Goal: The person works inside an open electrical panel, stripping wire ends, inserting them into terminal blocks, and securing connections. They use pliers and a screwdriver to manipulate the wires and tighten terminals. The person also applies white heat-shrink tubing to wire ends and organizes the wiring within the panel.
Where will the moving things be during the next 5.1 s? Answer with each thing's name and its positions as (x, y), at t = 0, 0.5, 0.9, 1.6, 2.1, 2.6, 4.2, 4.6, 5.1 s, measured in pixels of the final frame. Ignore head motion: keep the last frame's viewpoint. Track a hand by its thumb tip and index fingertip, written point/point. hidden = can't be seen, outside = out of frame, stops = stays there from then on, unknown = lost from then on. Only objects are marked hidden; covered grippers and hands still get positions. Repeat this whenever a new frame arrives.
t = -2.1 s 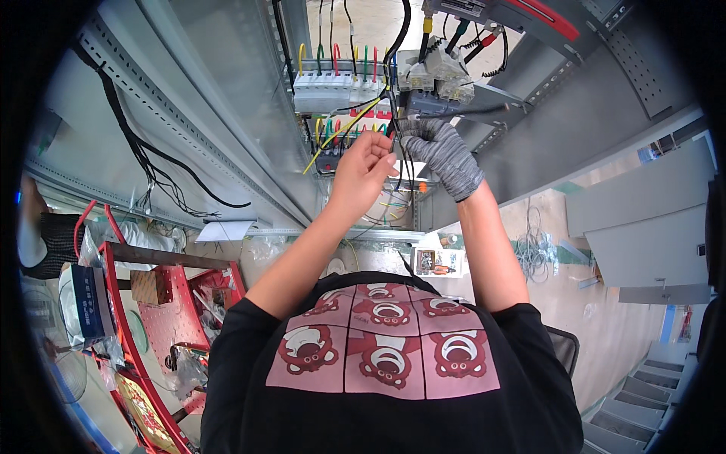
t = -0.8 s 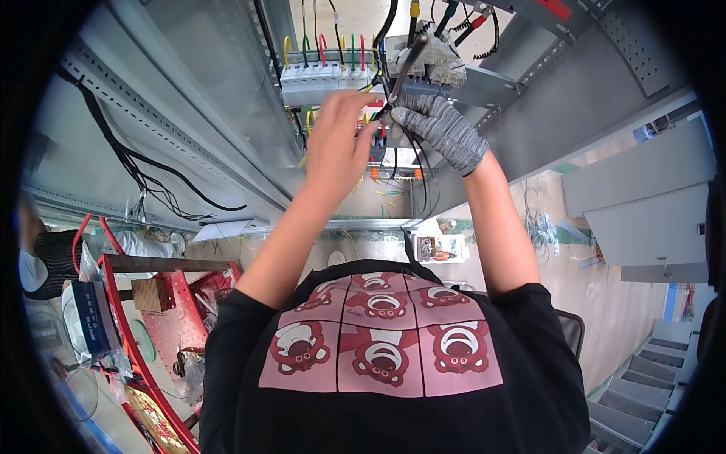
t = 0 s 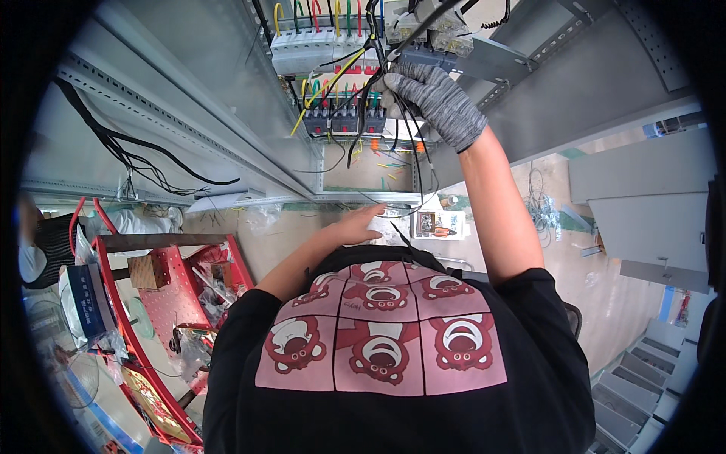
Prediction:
bundle of black wires with white labels: (385, 86) (390, 88) (390, 83) (385, 82) (384, 75) (389, 83) (394, 94) (401, 88) (403, 70)
black spiral cable wrap: (424, 26) (442, 59) (490, 69) (474, 56) hidden hidden hidden hidden hidden
left hand: (375, 233)/(383, 208) (358, 151)/(351, 145) (390, 89)/(379, 74) (382, 73)/(371, 63) (373, 64)/(360, 53) (321, 109)/(318, 107) (399, 80)/(369, 75) (395, 85)/(393, 86) (393, 81)/(393, 74)
right hand: (386, 80)/(377, 89) (394, 79)/(382, 87) (396, 88)/(382, 83) (388, 85)/(379, 90) (389, 89)/(389, 76) (402, 86)/(401, 77) (405, 88)/(407, 79) (408, 87)/(408, 77) (410, 83)/(412, 70)

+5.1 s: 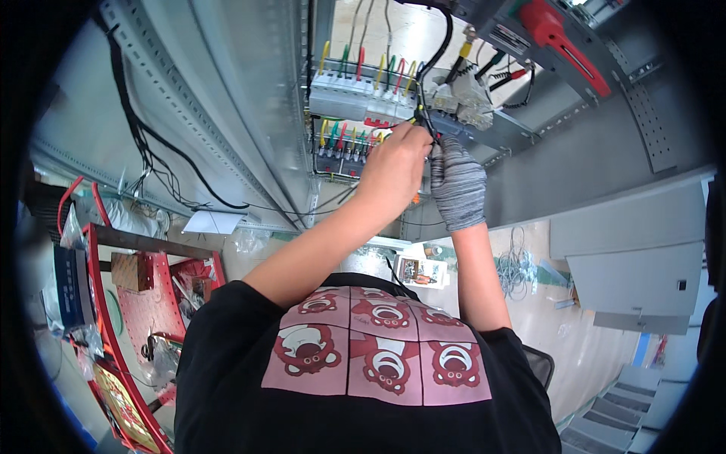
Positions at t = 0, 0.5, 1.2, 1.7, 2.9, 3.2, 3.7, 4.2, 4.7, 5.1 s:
bundle of black wires with white labels: (431, 138) (420, 141) (411, 140) (406, 144) (407, 140) (411, 137) (420, 143) (416, 154) (425, 153) (403, 149)
black spiral cable wrap: hidden hidden hidden hidden hidden hidden hidden hidden (417, 229) (404, 199)
left hand: (423, 149)/(424, 142) (410, 149)/(416, 141) (402, 143)/(402, 135) (402, 174)/(393, 173) (400, 136)/(396, 136) (403, 142)/(388, 142) (403, 154)/(413, 144) (418, 148)/(432, 138) (435, 149)/(420, 131) (414, 156)/(399, 145)
right hand: (434, 150)/(437, 138) (425, 142)/(420, 141) (416, 140)/(415, 146) (409, 142)/(404, 148) (413, 145)/(414, 135) (416, 144)/(417, 133) (425, 148)/(419, 143) (427, 147)/(419, 140) (416, 143)/(411, 137) (413, 149)/(409, 140)

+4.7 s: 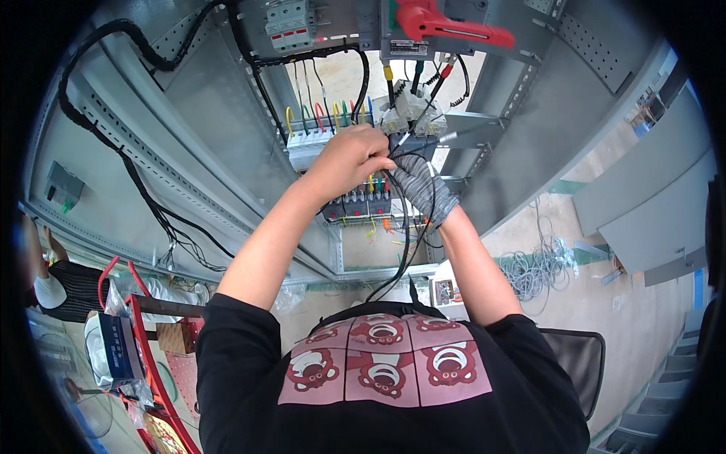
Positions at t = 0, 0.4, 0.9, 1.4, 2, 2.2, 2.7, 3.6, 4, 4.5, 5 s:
bundle of black wires with white labels: (392, 175) (370, 178) (372, 179) (363, 173) (367, 174) (349, 175) (352, 178) (361, 175) (338, 175) (355, 170) (368, 182)
black spiral cable wrap: (405, 244) (387, 221) (348, 253) (328, 196) (332, 201) (345, 236) (465, 225) (461, 256) (455, 262) (414, 261) hidden
left hand: (394, 169)/(376, 158) (378, 181)/(364, 175) (365, 178)/(366, 166) (382, 154)/(356, 158) (280, 205)/(287, 198) (360, 255)/(359, 243) (367, 184)/(344, 167) (370, 171)/(370, 164) (324, 171)/(346, 184) (342, 170)/(369, 165) (364, 170)/(372, 170)
right hand: (385, 169)/(382, 165) (381, 175)/(377, 169) (383, 169)/(379, 163) (375, 174)/(374, 165) (376, 164)/(370, 179) (356, 164)/(355, 171) (362, 167)/(355, 168) (378, 178)/(371, 164) (360, 173)/(351, 165) (376, 196)/(362, 187) (369, 187)/(362, 187)

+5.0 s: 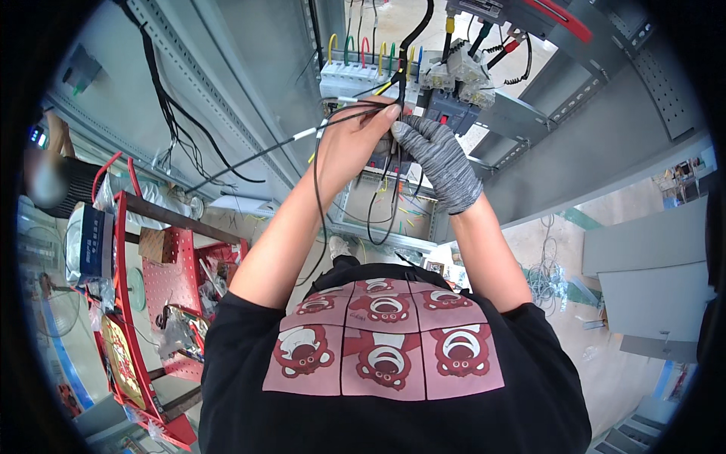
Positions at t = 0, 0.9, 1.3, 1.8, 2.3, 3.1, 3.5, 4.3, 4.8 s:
bundle of black wires with white labels: (396, 123) (386, 116) (385, 120) (385, 121) (378, 120) (378, 122) (383, 125) (390, 129) (399, 129)
black spiral cable wrap: hidden hidden (383, 206) (388, 207) (370, 212) (258, 223) (360, 209) (387, 218) (384, 211)
left hand: (396, 107)/(404, 112) (380, 132)/(372, 132) (372, 130)/(367, 120) (388, 131)/(387, 110) (378, 143)/(362, 151) (370, 147)/(356, 153) (366, 143)/(373, 135) (375, 158)/(374, 160) (390, 170)/(392, 159)
right hand: (396, 127)/(387, 128) (386, 116)/(385, 114) (388, 125)/(385, 118) (388, 124)/(378, 116) (375, 129)/(373, 126) (371, 131)/(367, 132) (384, 142)/(375, 136) (386, 155)/(382, 142) (393, 159)/(390, 151)

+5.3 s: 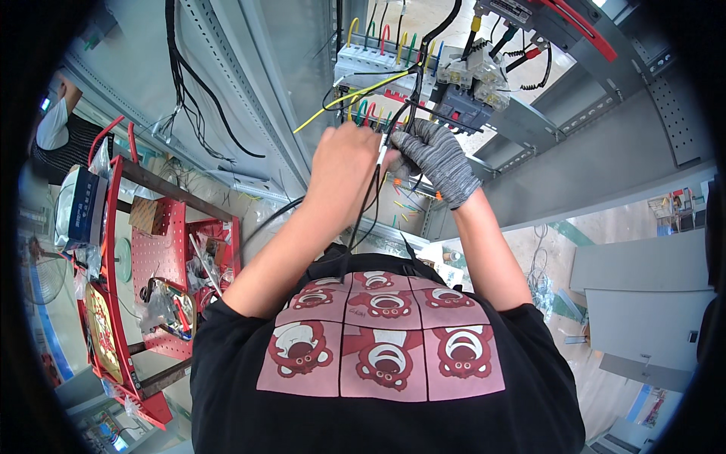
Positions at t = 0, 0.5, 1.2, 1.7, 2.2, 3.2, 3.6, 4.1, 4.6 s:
bundle of black wires with white labels: (411, 116) (411, 123) (407, 131) (423, 138) (417, 135) (416, 126) (421, 123) (400, 124) (410, 120)
black spiral cable wrap: (278, 212) (403, 212) (391, 221) (431, 207) (431, 207) (431, 207) (431, 207) (402, 175) (406, 171)
left hand: (394, 158)/(373, 156) (381, 183)/(377, 169) (371, 217)/(367, 223) (392, 220)/(389, 220) (398, 227)/(389, 225) (402, 215)/(397, 218) (404, 216)/(400, 218) (391, 218)/(383, 215) (403, 174)/(400, 165)
right hand: (394, 137)/(391, 139) (404, 158)/(391, 149) (402, 155)/(392, 148) (405, 245)/(409, 238) (390, 237)/(396, 241) (408, 231)/(413, 233) (409, 229)/(414, 229) (422, 197)/(419, 204) (403, 197)/(406, 192)

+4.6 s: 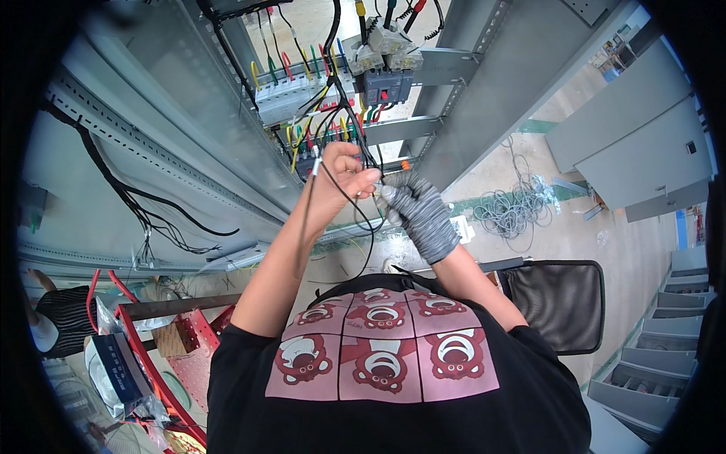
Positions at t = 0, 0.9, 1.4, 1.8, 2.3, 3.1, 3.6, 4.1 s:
bundle of black wires with white labels: (352, 123) (350, 124) (353, 122) (366, 128) (362, 128) (343, 129) (328, 139) (316, 125)
black spiral cable wrap: (379, 168) (376, 162) (367, 194) (381, 170) (371, 183) (331, 221) (315, 236) (302, 219)
left hand: (375, 170)/(366, 165) (369, 164)/(363, 167) (362, 159)/(369, 159) (367, 157)/(365, 160) (364, 160)/(359, 164) (345, 140)/(341, 146) (327, 139)/(328, 141) (319, 127)/(320, 129)
right hand: (385, 188)/(384, 184) (389, 166)/(391, 161) (382, 166)/(381, 163) (362, 184)/(369, 189) (390, 172)/(391, 172) (409, 298)/(410, 295) (480, 346)/(482, 348) (472, 341)/(480, 346)

